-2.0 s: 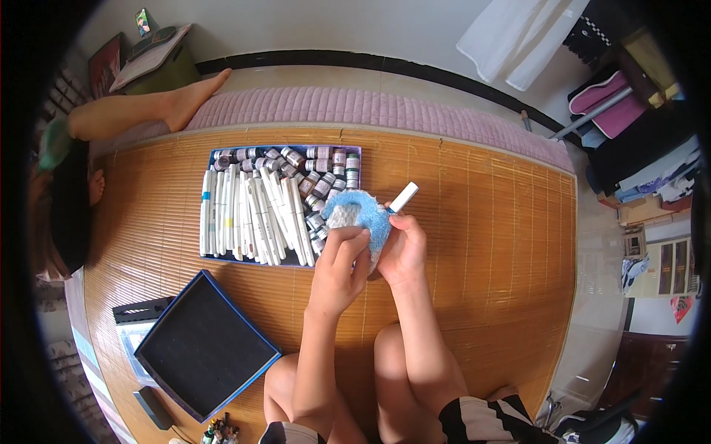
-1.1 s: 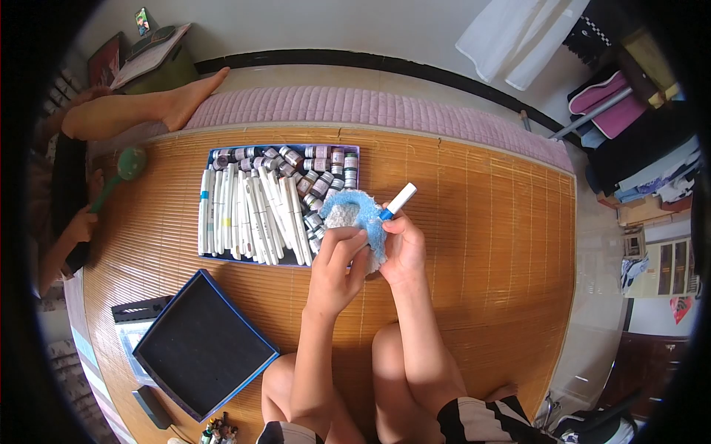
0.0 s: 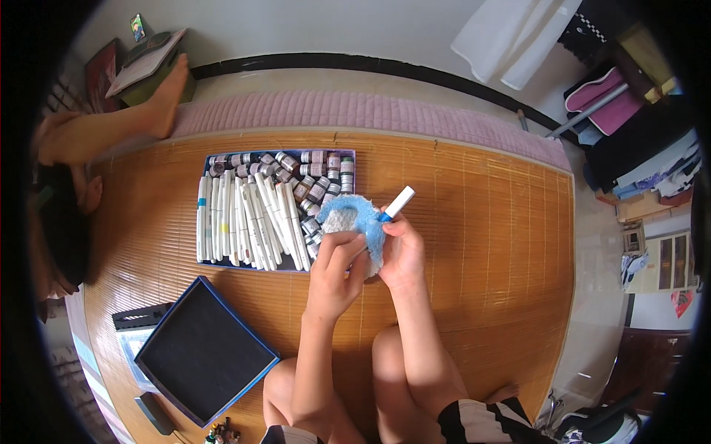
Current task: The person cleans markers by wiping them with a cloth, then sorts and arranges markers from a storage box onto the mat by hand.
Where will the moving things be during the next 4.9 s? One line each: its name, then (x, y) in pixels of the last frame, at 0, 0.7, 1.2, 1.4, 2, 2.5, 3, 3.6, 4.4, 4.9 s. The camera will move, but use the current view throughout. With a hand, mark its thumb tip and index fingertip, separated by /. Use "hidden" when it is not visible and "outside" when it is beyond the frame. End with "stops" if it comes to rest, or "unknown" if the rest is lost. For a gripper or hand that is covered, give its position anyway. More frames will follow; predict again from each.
white marker with blue band: (381, 220) (379, 222) (367, 226) (385, 221) (376, 220) (374, 218) (368, 211) (377, 228) (386, 229) (406, 235)
blue and white cloth: (352, 222) (355, 222) (356, 229) (370, 230) (361, 229) (360, 223) (365, 218) (374, 215) (388, 216) (400, 209)
left hand: (359, 254)/(362, 239) (354, 253)/(356, 244) (348, 253)/(349, 244) (352, 254)/(354, 245) (349, 254)/(347, 244) (349, 251)/(349, 243) (345, 248)/(351, 240) (354, 249)/(364, 244) (361, 255)/(365, 247) (390, 253)/(388, 240)
right hand: (389, 222)/(380, 208) (383, 226)/(378, 212) (376, 231)/(375, 219) (388, 226)/(384, 218) (381, 230)/(377, 216) (381, 225)/(377, 209) (375, 218)/(373, 200) (395, 212)/(392, 195) (408, 216)/(404, 208) (440, 205)/(418, 188)

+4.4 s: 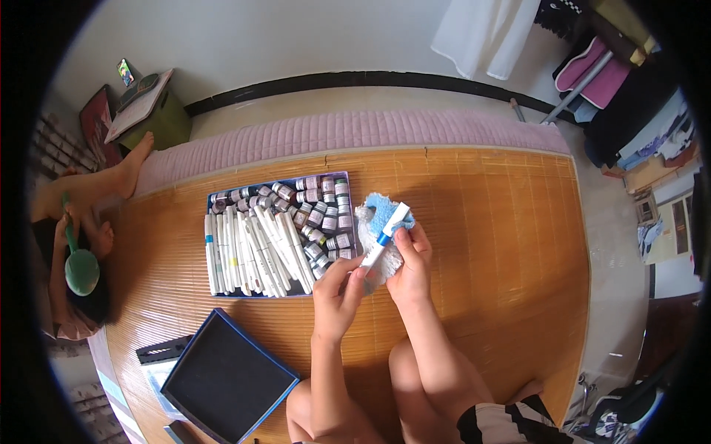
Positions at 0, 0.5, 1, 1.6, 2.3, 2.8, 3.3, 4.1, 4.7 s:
white marker with blue band: (380, 243) (403, 245) (401, 232) (380, 249) (383, 255) (375, 251) (366, 247) (377, 250) (372, 251)
blue and white cloth: (380, 230) (395, 220) (397, 205) (390, 217) (390, 225) (383, 227) (378, 228) stops
left hand: (360, 271)/(364, 262) (388, 266)/(386, 253) (377, 259)/(375, 253) (355, 271)/(364, 263) (353, 274)/(364, 265) (349, 269)/(358, 263) (354, 266)/(350, 261) (361, 271)/(360, 267) (365, 269)/(355, 266)
right hand: (399, 227)/(396, 219) (431, 211)/(410, 196) (425, 208)/(412, 197) (417, 224)/(403, 200) (420, 231)/(401, 206) (408, 228)/(394, 207) (395, 221)/(395, 203) (408, 224)/(396, 206) (399, 224)/(391, 208)

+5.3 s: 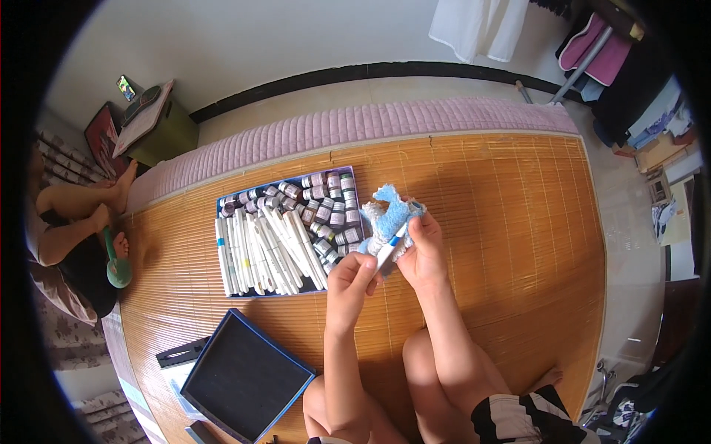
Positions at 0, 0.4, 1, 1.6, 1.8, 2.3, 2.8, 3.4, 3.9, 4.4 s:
white marker with blue band: (389, 248) (379, 239) (388, 289) (313, 312) (282, 348) (271, 377) (259, 389) (281, 417) (441, 428) (530, 323)
blue and white cloth: (388, 222) (381, 209) (379, 257) (350, 289) (301, 356) (264, 370) (265, 380) (277, 417) (422, 431) (516, 326)
blue box lid with black interior: (246, 376) (246, 376) (246, 376) (242, 365) (220, 384) (189, 387) (194, 377) (193, 395) (304, 401) (461, 265)
flat plastic packet with black header: (178, 367) (178, 367) (178, 367) (178, 367) (178, 367) (178, 367) (224, 333) (238, 345) hidden hidden
left hand: (373, 260)/(377, 268) (385, 252)/(372, 250) (276, 407)/(266, 409) (243, 401)/(223, 399) (216, 408)/(201, 402) (197, 413)/(190, 420) (198, 396)/(208, 380) (209, 419)/(213, 393) (321, 414)/(320, 379) (461, 301)/(444, 278)
right hand: (419, 217)/(397, 200) (411, 201)/(397, 186) (380, 247)/(358, 241) (311, 321)/(312, 307) (272, 355)/(278, 341) (235, 368)/(249, 345) (220, 379)/(229, 361) (240, 415)/(232, 385) (429, 411)/(408, 367) (537, 267)/(520, 260)

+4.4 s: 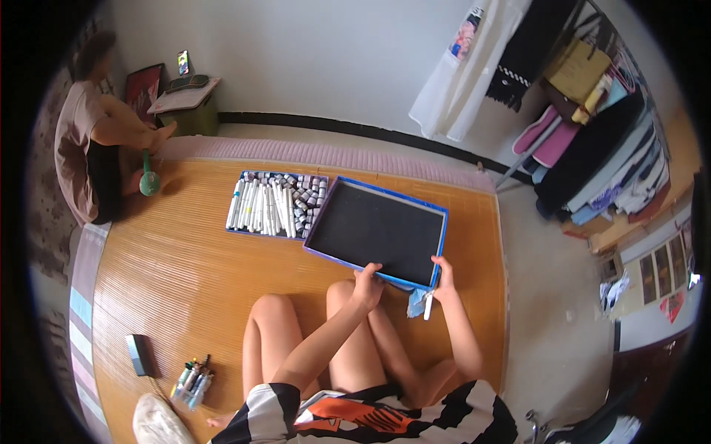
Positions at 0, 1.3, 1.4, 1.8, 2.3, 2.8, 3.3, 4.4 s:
white marker with blue band: (429, 302) (354, 246) (352, 248) (333, 271) (303, 262) (319, 253) (308, 258) (320, 262)
blue and white cloth: (418, 302) (343, 258) (341, 259) (326, 271) (300, 263) (316, 259) (304, 263) (318, 261)
blue box lid with black interior: (379, 232) (199, 290) (200, 292) (194, 294) (197, 295) (196, 292) (188, 304) (243, 230)
box of markers and paint jars: (278, 204) (284, 204) (284, 205) (284, 205) (288, 203) (301, 202) (288, 212) (291, 206)
flat plastic packet with black header: hidden (246, 254) (246, 256) (243, 262) (248, 265) (246, 261) (236, 272) hidden
left hand: (378, 266)/(371, 255) (210, 328)/(207, 315) (209, 331)/(207, 317) (203, 334)/(201, 322) (204, 336)/(200, 322) (194, 344)/(190, 330) (197, 340)/(194, 327) (268, 255)/(262, 249)
right hand: (433, 256)/(425, 256) (332, 223)/(338, 225) (332, 223)/(338, 225) (326, 242)/(329, 244) (311, 234)/(318, 240) (309, 240)/(311, 239) (322, 240)/(319, 237) (338, 241)/(335, 239)

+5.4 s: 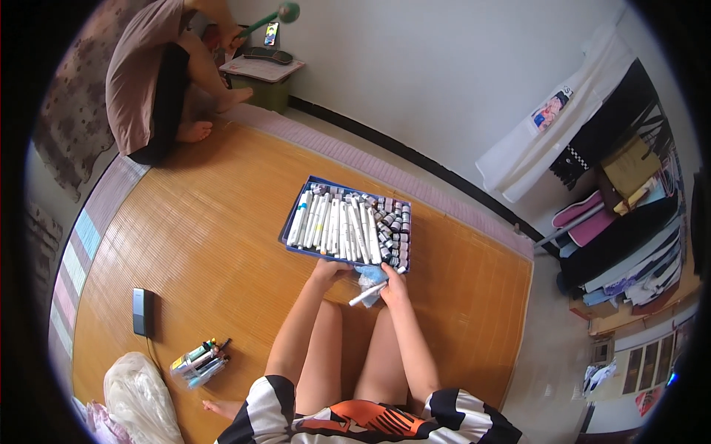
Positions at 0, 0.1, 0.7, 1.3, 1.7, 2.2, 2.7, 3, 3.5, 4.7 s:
white marker with blue band: (372, 290) (375, 296) (406, 306) (388, 374) (382, 414) (329, 412) (342, 401) (341, 396) (349, 388) (356, 378)
blue and white cloth: (370, 283) (370, 285) (389, 299) (361, 379) (320, 399) (311, 429) (315, 410) (317, 404) (319, 395) (328, 388)
clear bag of pens: (201, 363) (201, 363) (201, 363) (201, 363) (201, 363) (201, 363) (205, 357) (208, 351) (228, 319) (250, 270)
left hand: (349, 266)/(347, 254) (347, 266)/(347, 257) (341, 260)/(337, 254) (366, 380)/(365, 361) (296, 407)/(291, 390) (298, 421)/(296, 412) (212, 376)/(189, 344) (204, 369)/(190, 344) (221, 338)/(215, 305) (238, 291)/(238, 253)
right hand: (385, 264)/(384, 260) (384, 265)/(383, 262) (405, 271)/(406, 276) (389, 344)/(381, 350) (416, 389)/(369, 366) (320, 379)/(303, 389) (335, 366)/(327, 375) (326, 363)/(320, 372) (342, 353)/(333, 362) (348, 344)/(340, 352)

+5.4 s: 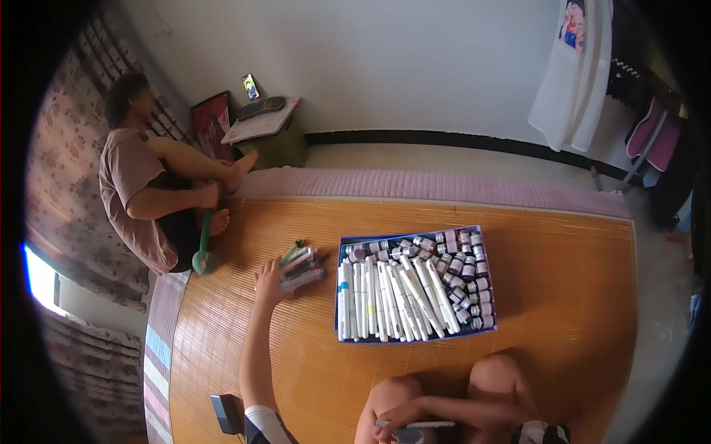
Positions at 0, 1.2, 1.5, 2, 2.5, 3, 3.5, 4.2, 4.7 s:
white marker with blue band: (420, 424) hidden hidden hidden hidden (411, 405) (448, 431) outside outside
blue and white cloth: (414, 436) hidden hidden hidden hidden (413, 422) outside outside outside
clear bag of pens: (298, 270) (406, 217) stops
left hand: (290, 295)/(278, 258) (399, 220)/(398, 193) (402, 196)/(401, 187) (397, 202)/(401, 197) (390, 205)/(395, 201) (366, 320)/(365, 314) outside/(425, 439) outside outside
right hand: (394, 441)/(393, 443) (627, 337)/(603, 348) (586, 328)/(543, 321) (546, 355)/(532, 334) (545, 330)/(532, 327) (371, 406)/(377, 411) (453, 400)/(442, 415) outside outside

